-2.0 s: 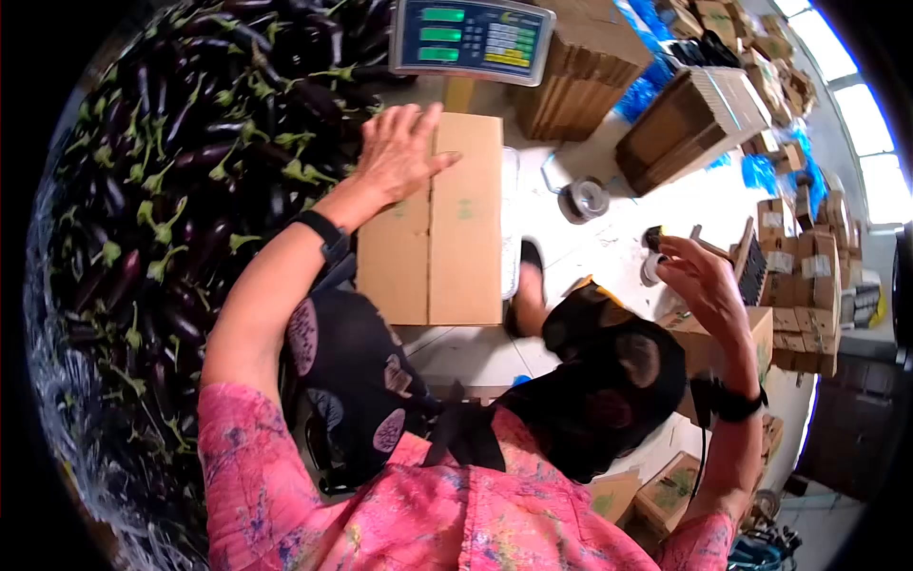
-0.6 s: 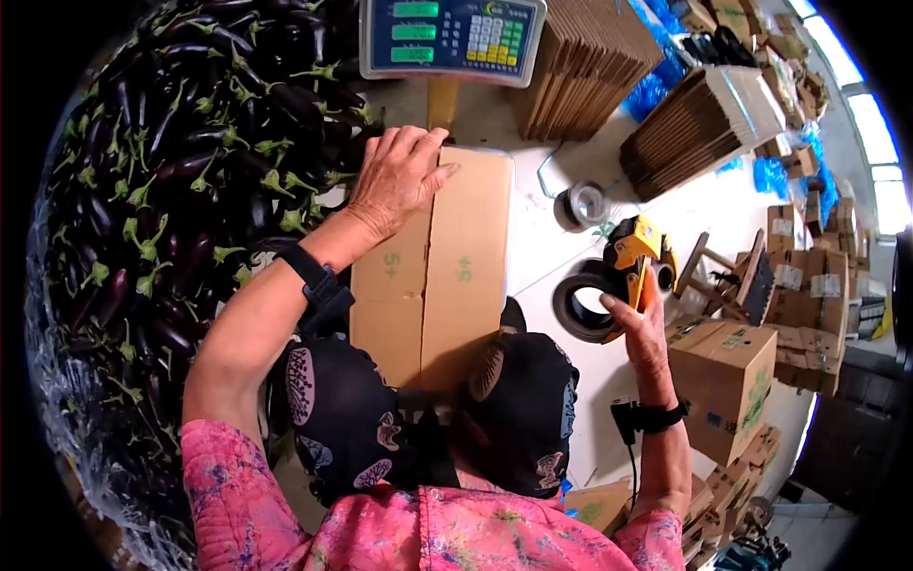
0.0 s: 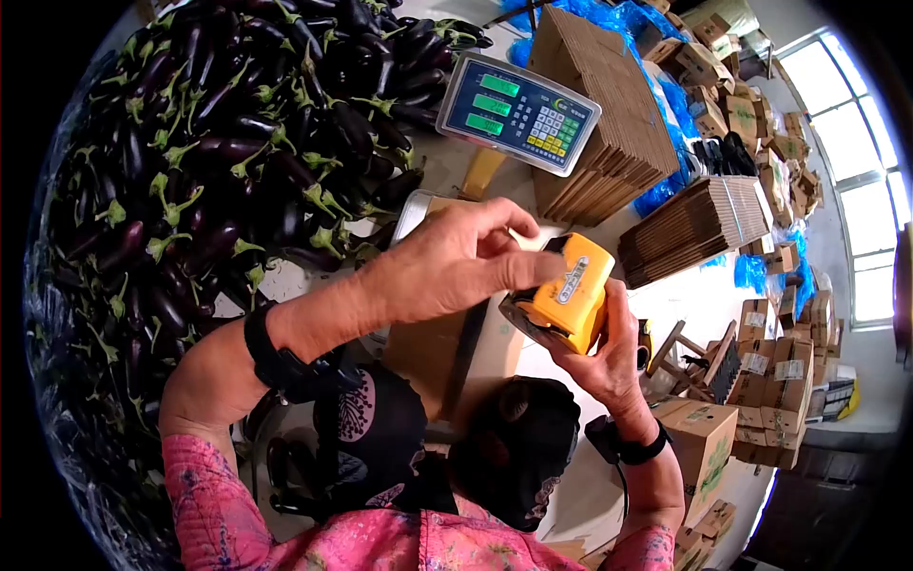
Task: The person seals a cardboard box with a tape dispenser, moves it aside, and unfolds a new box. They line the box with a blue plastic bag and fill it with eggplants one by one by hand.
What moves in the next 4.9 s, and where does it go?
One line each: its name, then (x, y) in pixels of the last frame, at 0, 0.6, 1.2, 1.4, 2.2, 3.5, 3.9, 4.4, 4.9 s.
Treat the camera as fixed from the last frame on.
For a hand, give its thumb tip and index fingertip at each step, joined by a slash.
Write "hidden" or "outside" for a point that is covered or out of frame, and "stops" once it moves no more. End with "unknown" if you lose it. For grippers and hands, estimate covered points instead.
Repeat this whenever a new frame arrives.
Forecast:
cardboard box with green print: (454, 335) (454, 335) (454, 335) (454, 335) (451, 300) (461, 307) (466, 312) (468, 294) (488, 299)
yellow tape dispenser: (564, 293) (493, 284) (472, 308) (466, 301) (461, 305) (471, 309) (550, 334) (543, 339) (573, 324)
left hand: (553, 261)/(541, 242) (455, 241)/(453, 245) (332, 246)/(334, 262) (339, 247)/(336, 258) (399, 285)/(400, 281) (495, 243)/(489, 216) (489, 239)/(489, 214) (408, 232)/(415, 230) (440, 266)/(451, 281)
right hand: (543, 334)/(577, 279) (504, 329)/(526, 270) (503, 339)/(510, 292) (499, 333)/(503, 285) (498, 335)/(495, 282) (505, 343)/(506, 288) (576, 359)/(579, 321) (540, 356)/(552, 323) (585, 345)/(596, 316)

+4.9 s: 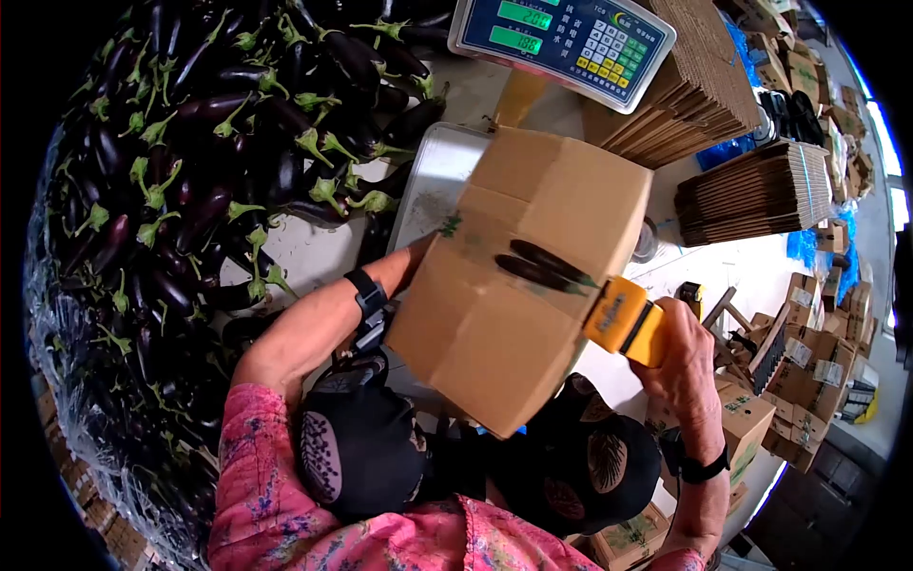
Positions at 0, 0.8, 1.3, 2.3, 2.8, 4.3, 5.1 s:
cardboard box with green print: (521, 274) (447, 252) (463, 242) (475, 233) (450, 222) (454, 207) (536, 279)
yellow tape dispenser: (628, 323) (438, 220) (582, 302) (536, 236) (441, 173) (545, 263) (663, 275)
left hand: (460, 226)/(477, 240) (407, 153)/(412, 159) (408, 155)/(404, 164) (425, 151)/(433, 160) (431, 147)/(447, 111) (421, 105)/(410, 111) (488, 232)/(492, 187)
right hand: (638, 348)/(658, 314) (475, 259)/(501, 203) (585, 329)/(607, 299) (557, 283)/(594, 240) (487, 220)/(518, 162) (539, 262)/(544, 246) (680, 264)/(663, 250)

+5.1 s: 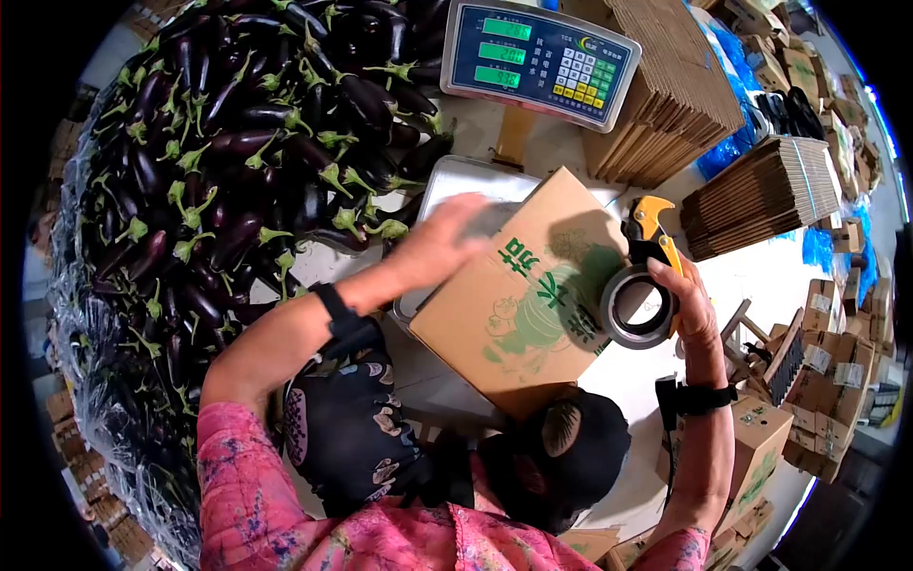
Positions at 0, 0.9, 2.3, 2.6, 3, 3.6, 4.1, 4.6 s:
cardboard box with green print: (531, 293) (499, 267) (505, 278) stops
yellow tape dispenser: (645, 278) (662, 316) (652, 322) (637, 323) (650, 316) (650, 313) (645, 320) (620, 323)
curved purple eggplant: (334, 238) (334, 238) (334, 238) (353, 234) (310, 261) (239, 320) (257, 392) (264, 363)
straight purple eggplant: hidden hidden (316, 248) (316, 248) (326, 261) (315, 274) stops
left hand: (481, 250)/(485, 210) (395, 211)/(394, 206) (311, 298)/(305, 276) (398, 249)/(396, 242) (328, 297)/(318, 280) (203, 336)/(242, 343) (224, 396)/(243, 414) (299, 331)/(319, 309)
right hand: (657, 265)/(645, 256) (682, 311)/(653, 284) (684, 331)/(669, 302) (660, 328)/(656, 289) (674, 320)/(666, 287) (678, 315)/(655, 307) (673, 321)/(650, 303) (638, 337)/(634, 289)

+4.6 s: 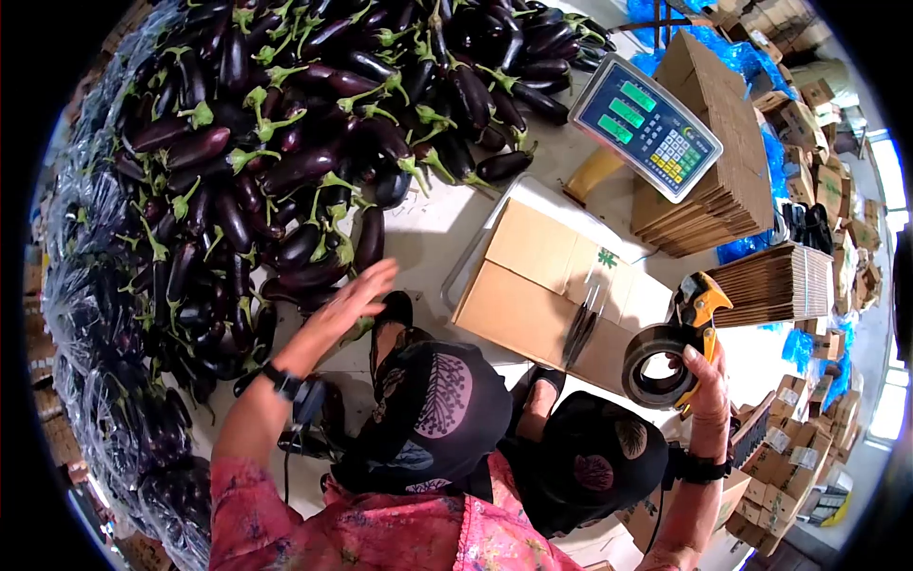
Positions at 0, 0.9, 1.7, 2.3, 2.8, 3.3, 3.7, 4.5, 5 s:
cardboard box with green print: (564, 297) (564, 297) (564, 297) (564, 297) (560, 283) (562, 284) (557, 275) (568, 278) (606, 292)
yellow tape dispenser: (673, 343) (668, 322) (638, 314) (611, 293) (620, 300) (639, 308) (631, 305) (597, 302) (643, 374)
left hand: (379, 280)/(391, 266) (675, 236)/(644, 265) (462, 163)/(461, 178) (459, 181)/(455, 196) (495, 241)/(497, 235) (525, 212)/(526, 205) (532, 180)/(543, 199) (565, 187)/(561, 173) (567, 185)/(566, 171)
right hand: (690, 351)/(683, 322) (656, 336)/(689, 305) (624, 321)/(657, 286) (598, 289)/(625, 256) (593, 291)/(621, 258) (600, 295)/(623, 256) (601, 296)/(624, 259) (635, 327)/(661, 296) (664, 389)/(685, 372)

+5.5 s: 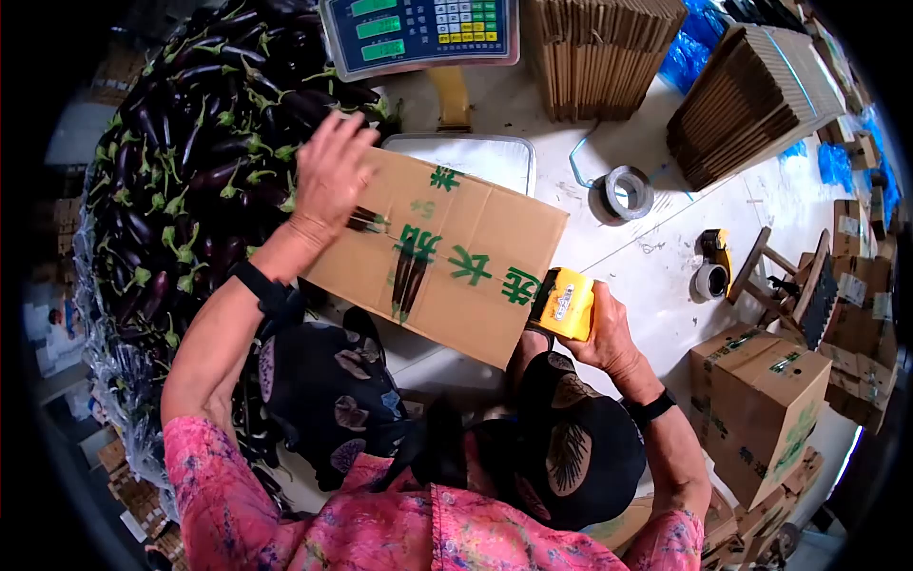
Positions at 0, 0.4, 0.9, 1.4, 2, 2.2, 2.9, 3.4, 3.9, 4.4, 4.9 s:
cardboard box with green print: (435, 254) (435, 257) (458, 263) (465, 265) (431, 255) (438, 256) (486, 263) (487, 265) (672, 270) (827, 503) (819, 497)
yellow tape dispenser: (565, 304) (564, 298) (589, 314) (560, 287) (576, 277) (614, 291) (626, 293) stops
left hand: (370, 166)/(373, 132) (527, 245)/(530, 181) (525, 237)/(534, 182) (526, 235)/(537, 182) (350, 143)/(347, 123) (335, 159)/(374, 182) (355, 209)/(379, 215) (367, 241)/(378, 244) (508, 162)/(531, 172) (836, 443)/(828, 402) (806, 453)/(843, 412)
right hand: (558, 327)/(579, 290) (557, 324)/(580, 287) (600, 334)/(618, 315) (564, 302)/(569, 285) (578, 297)/(597, 278) (591, 266)/(613, 245) (590, 231)/(557, 228) (588, 260)/(549, 262) (769, 303)/(738, 290) (810, 526)/(811, 500) (783, 514)/(789, 492)

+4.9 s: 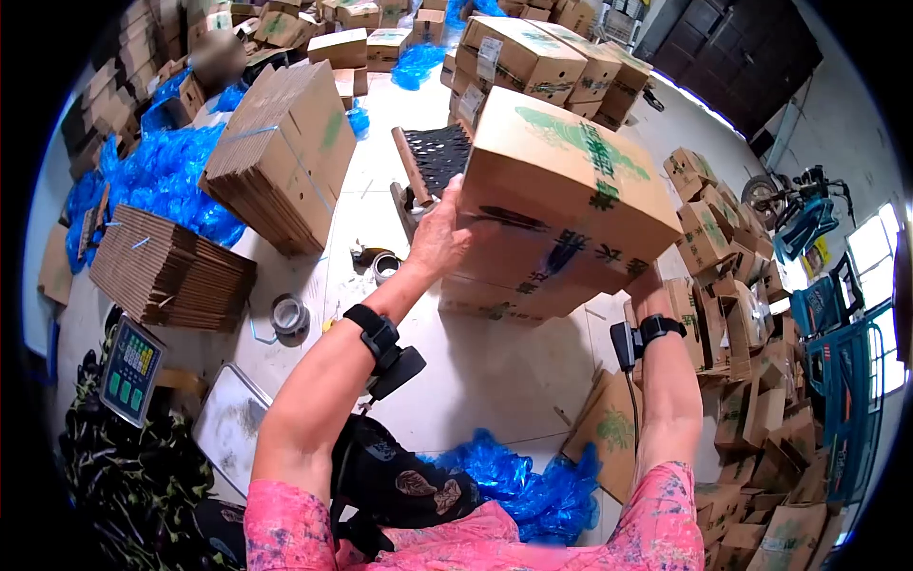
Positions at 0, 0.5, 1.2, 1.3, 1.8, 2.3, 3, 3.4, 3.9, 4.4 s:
cardboard box with green print: (564, 200) (540, 192) (456, 206) stops
flattened cardboard box: hidden hidden (161, 224) (161, 224) (161, 224) (158, 218) (180, 235) (190, 222) (181, 226) (191, 216)
left hand: (484, 232)/(457, 174) (442, 270)/(440, 238) (235, 458)/(243, 446) (234, 466)/(241, 451) (219, 461)/(218, 443) (217, 455)/(215, 436) (238, 471)/(224, 444) (244, 469)/(230, 444) (248, 476)/(234, 450) (255, 483)/(239, 455)
right hand: (634, 235)/(616, 224) (617, 275)/(608, 274) (222, 282)/(232, 285) (188, 261)/(199, 260) (157, 235)/(171, 224) (166, 226)/(176, 199) (193, 240)/(204, 228) (200, 218)/(210, 217) (195, 224)/(196, 211) (217, 229)/(226, 218)

